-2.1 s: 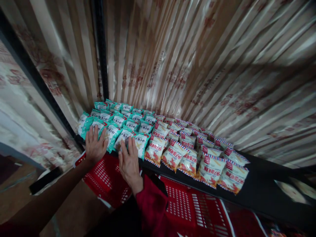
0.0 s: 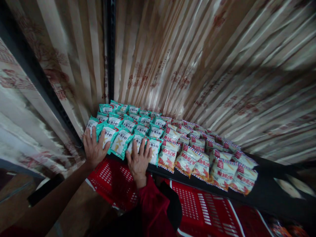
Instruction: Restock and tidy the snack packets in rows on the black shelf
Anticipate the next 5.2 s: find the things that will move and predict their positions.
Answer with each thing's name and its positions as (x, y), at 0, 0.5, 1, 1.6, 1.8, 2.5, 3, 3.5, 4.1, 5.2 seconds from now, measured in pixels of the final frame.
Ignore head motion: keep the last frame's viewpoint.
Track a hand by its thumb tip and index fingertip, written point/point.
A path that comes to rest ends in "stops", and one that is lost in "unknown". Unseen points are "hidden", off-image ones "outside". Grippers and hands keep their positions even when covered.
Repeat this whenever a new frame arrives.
left hand: (109, 141)/(105, 129) (110, 141)/(105, 130) (108, 146)/(105, 134) (116, 150)/(118, 140) stops
right hand: (129, 151)/(135, 141) (130, 151)/(135, 141) (126, 158)/(129, 146) (130, 159)/(128, 146) (130, 160)/(129, 148) stops

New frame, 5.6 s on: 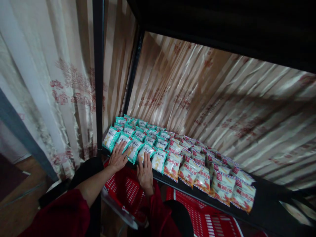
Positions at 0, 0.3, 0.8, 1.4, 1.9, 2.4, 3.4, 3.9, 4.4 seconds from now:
left hand: (127, 157)/(131, 148) (127, 157)/(131, 148) (127, 157)/(131, 148) (127, 156)/(131, 147) (127, 156)/(131, 147) (129, 156)/(131, 146) (124, 146)/(124, 137) stops

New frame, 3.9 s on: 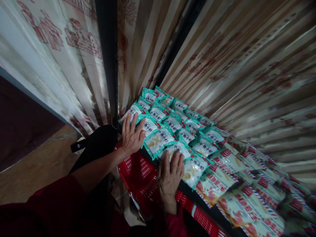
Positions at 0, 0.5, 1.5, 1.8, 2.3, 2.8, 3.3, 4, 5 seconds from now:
right hand: (163, 163)/(168, 153) (161, 162)/(168, 153) (162, 166)/(170, 159) (163, 165)/(171, 156) (159, 168)/(167, 159) (144, 156)/(146, 144) (144, 155)/(145, 142) (140, 150)/(142, 138) (146, 155)/(151, 144)

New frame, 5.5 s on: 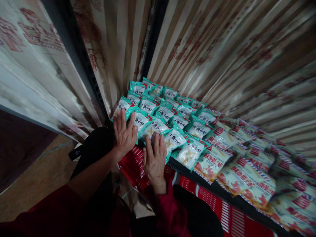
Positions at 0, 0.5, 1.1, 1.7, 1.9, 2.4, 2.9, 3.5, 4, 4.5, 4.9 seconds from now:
teal and white snack packet: (172, 142) (173, 141) (175, 142) (173, 141) (175, 142) (175, 144) (174, 149) stops
left hand: (135, 127)/(134, 113) (137, 128)/(137, 115) (137, 127)/(136, 114) (137, 128)/(136, 115) (135, 129)/(133, 114) (136, 127)/(134, 114) (134, 125)/(132, 111) (137, 128)/(134, 114) (142, 131)/(138, 117) (141, 131)/(137, 117) (149, 144)/(150, 130)
right hand: (146, 149)/(148, 136) (151, 152)/(153, 139) (153, 151)/(154, 139) (151, 151)/(153, 139) (151, 152)/(152, 139) (147, 149)/(149, 136) (138, 139)/(139, 126) (168, 133)/(168, 123) (167, 125)/(164, 125) stops

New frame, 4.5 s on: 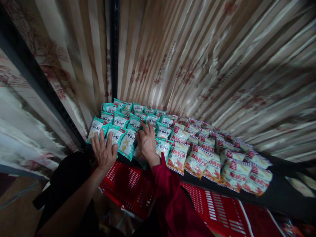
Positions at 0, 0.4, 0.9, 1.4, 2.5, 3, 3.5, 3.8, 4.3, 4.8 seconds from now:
teal and white snack packet: (141, 152) (141, 152) (141, 152) (146, 148) stops
left hand: (116, 144)/(111, 132) (125, 154)/(124, 141) (131, 152)/(125, 138) (130, 151)/(128, 139) (125, 149)/(127, 138) (136, 156)/(138, 143) stops
right hand: (137, 133)/(137, 135) (138, 134)/(137, 135) (137, 131)/(135, 133) (147, 143)/(149, 134) (145, 158)/(146, 145) (144, 156)/(145, 143) (155, 159)/(160, 148) (152, 158)/(159, 147) (153, 152)/(158, 142) (157, 154)/(159, 142)

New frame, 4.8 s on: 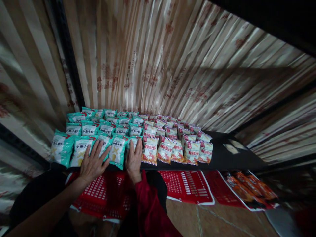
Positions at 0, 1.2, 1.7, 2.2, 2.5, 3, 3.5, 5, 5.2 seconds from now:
right hand: (131, 152)/(131, 141) (121, 151)/(125, 140) (121, 150)/(125, 140) (120, 150)/(124, 139) (120, 150)/(124, 139) (121, 150)/(121, 141) (96, 158)/(93, 147) stops

